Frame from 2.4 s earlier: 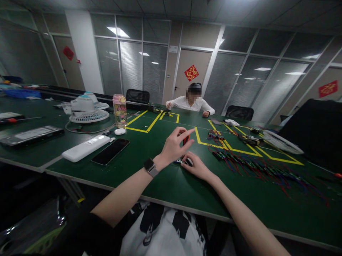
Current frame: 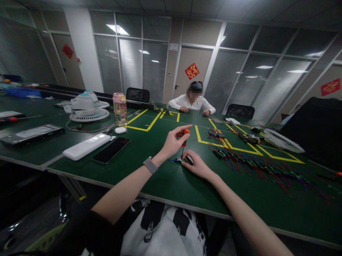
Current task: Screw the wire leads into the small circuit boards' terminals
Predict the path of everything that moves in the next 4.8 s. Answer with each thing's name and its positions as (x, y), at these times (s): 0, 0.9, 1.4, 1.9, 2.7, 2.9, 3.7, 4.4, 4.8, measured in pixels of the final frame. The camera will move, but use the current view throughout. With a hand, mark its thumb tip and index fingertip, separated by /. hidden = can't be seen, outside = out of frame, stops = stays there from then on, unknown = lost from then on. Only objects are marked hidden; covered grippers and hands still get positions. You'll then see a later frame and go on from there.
left hand: (189, 134)/(192, 126) (187, 132)/(191, 124) (186, 131)/(190, 124) (189, 134)/(189, 126) (186, 132)/(189, 126) (183, 131)/(187, 123) (189, 135)/(192, 126) (186, 132)/(191, 124) (186, 132)/(191, 124)

